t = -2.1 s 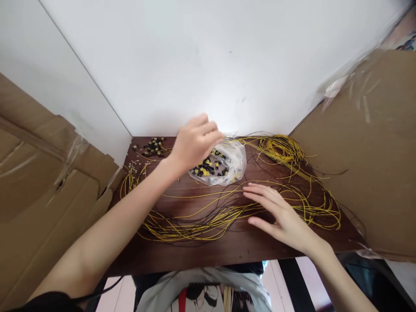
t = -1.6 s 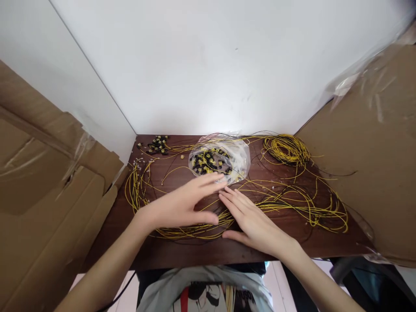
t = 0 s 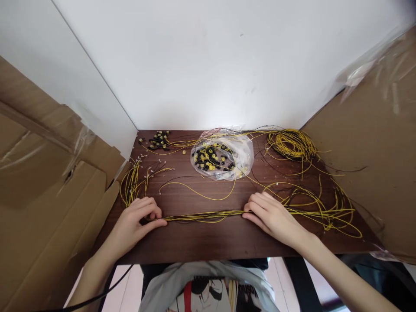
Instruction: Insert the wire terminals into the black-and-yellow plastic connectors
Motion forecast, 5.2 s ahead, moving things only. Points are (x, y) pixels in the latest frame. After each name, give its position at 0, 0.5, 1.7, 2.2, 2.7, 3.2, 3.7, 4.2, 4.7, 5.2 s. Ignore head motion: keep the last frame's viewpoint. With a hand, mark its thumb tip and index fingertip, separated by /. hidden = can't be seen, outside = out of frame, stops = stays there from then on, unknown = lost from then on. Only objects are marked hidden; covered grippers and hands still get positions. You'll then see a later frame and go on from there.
long bundle of yellow and black wires: (214, 216) (216, 223) (225, 218) stops
single yellow and black wire pair: (209, 198) (209, 198) (214, 176) (217, 154) (210, 177) (212, 201) (210, 197) (213, 209) stops
left hand: (167, 220)/(157, 223) (161, 230)/(156, 223) (217, 168)/(216, 178) (190, 146)/(194, 152) (192, 151)/(195, 161) (199, 156)/(199, 168) (224, 180)/(223, 191) (232, 194)/(234, 194) (232, 194)/(236, 170) (231, 188)/(236, 172)
right hand: (244, 214)/(247, 214) (245, 213)/(250, 207) (215, 180)/(214, 181) (240, 159)/(236, 167) (221, 186)/(220, 184) (218, 184)/(219, 188) (222, 175)/(219, 158) (222, 175)/(216, 160) (232, 166)/(219, 163) (230, 168)/(222, 170)

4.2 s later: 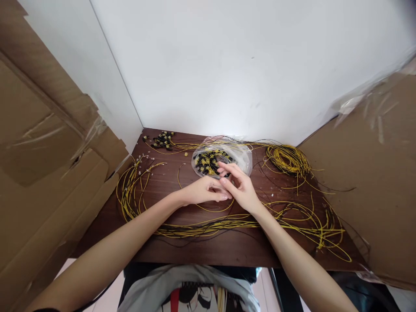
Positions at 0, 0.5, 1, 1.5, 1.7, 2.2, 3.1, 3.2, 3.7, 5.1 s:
single yellow and black wire pair: (211, 211) (212, 211) (214, 210) (212, 207) (210, 208) (209, 204) (221, 162) (221, 162) (229, 155) (218, 174)
left hand: (229, 199)/(232, 199) (230, 198)/(235, 177) (230, 192)/(235, 178) (229, 188)/(232, 186) (231, 187)/(233, 190) (233, 195)/(231, 204) (201, 152)/(195, 169) (200, 151)/(194, 169) (194, 148)/(190, 165) (219, 170)/(219, 173)
right hand: (222, 179)/(218, 164) (233, 172)/(221, 168) (231, 174)/(222, 175) (236, 169)/(225, 166) (230, 173)/(220, 168) (226, 178)/(218, 169) (244, 168)/(245, 171) (246, 168)/(247, 175) (303, 153)/(294, 170) (227, 177)/(221, 184)

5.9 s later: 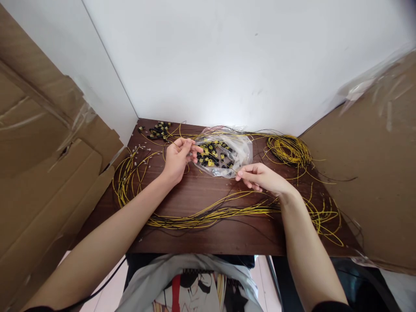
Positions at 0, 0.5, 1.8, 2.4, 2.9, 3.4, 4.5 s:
single yellow and black wire pair: (216, 166) (221, 153) (211, 174) (211, 176) (212, 186) (210, 185) (210, 190)
left hand: (194, 138)/(193, 145) (191, 136)/(190, 143) (223, 175)/(221, 180) (223, 176)/(218, 184) (221, 168)/(220, 168) (218, 163)/(215, 163) (220, 168)/(218, 167)
right hand: (237, 173)/(237, 182) (249, 163)/(250, 165) (225, 168)/(225, 165) (224, 170)/(225, 166) (220, 171)/(221, 170) (216, 174)/(217, 178) (217, 175)/(214, 176)

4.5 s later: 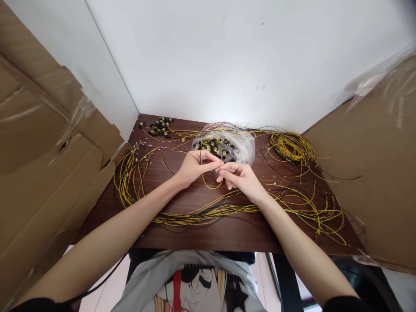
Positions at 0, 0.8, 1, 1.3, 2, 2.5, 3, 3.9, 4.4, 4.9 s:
long bundle of yellow and black wires: (218, 210) (218, 210) (218, 210) (218, 210) (218, 210) (218, 210) (218, 210) (214, 216) (215, 216) (208, 218)
left hand: (222, 165)/(220, 164) (221, 166)/(216, 165) (221, 166)/(216, 165) (221, 166)/(214, 165) (221, 167)/(220, 160) (220, 164)/(217, 162) (216, 160)/(213, 158) (216, 161)/(215, 161) stops
right hand: (219, 171)/(216, 173) (222, 166)/(221, 168) (223, 166)/(221, 166) (222, 167)/(220, 166) (219, 170)/(219, 169) (222, 166)/(220, 168) (230, 164)/(227, 159) (246, 214)/(244, 212) (255, 217)/(249, 214) (227, 170)/(225, 159)

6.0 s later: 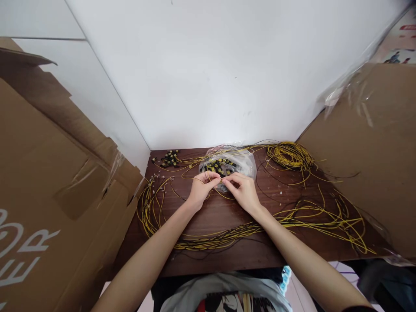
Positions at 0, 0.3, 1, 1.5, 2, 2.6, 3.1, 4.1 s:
single yellow and black wire pair: (223, 196) (224, 196) (221, 192) (209, 185) (207, 188) (217, 192) (224, 195) (225, 196)
left hand: (223, 179)/(220, 178) (223, 179)/(220, 175) (219, 174)/(217, 171) (186, 154)/(188, 158) (182, 157)/(184, 184) (198, 167)/(213, 161) (223, 184)/(224, 172) (224, 184)/(224, 181)
right hand: (224, 180)/(221, 183) (223, 179)/(223, 183) (225, 177)/(225, 182) (233, 172)/(232, 177) (232, 172)/(232, 178) (230, 175)/(229, 179) (226, 181)/(226, 185) (224, 183)/(225, 188)

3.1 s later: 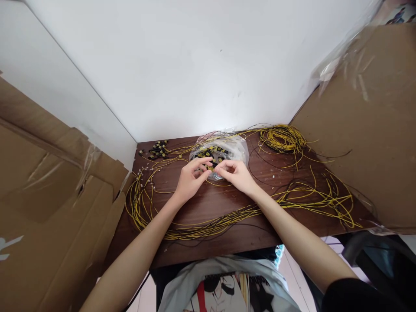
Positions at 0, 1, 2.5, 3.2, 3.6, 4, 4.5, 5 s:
left hand: (212, 172)/(214, 160) (214, 172)/(213, 169) (214, 173)/(212, 167) (214, 172)/(212, 168) (214, 174)/(214, 170) (214, 174)/(215, 171) (210, 171)/(211, 172) (210, 171)/(210, 172)

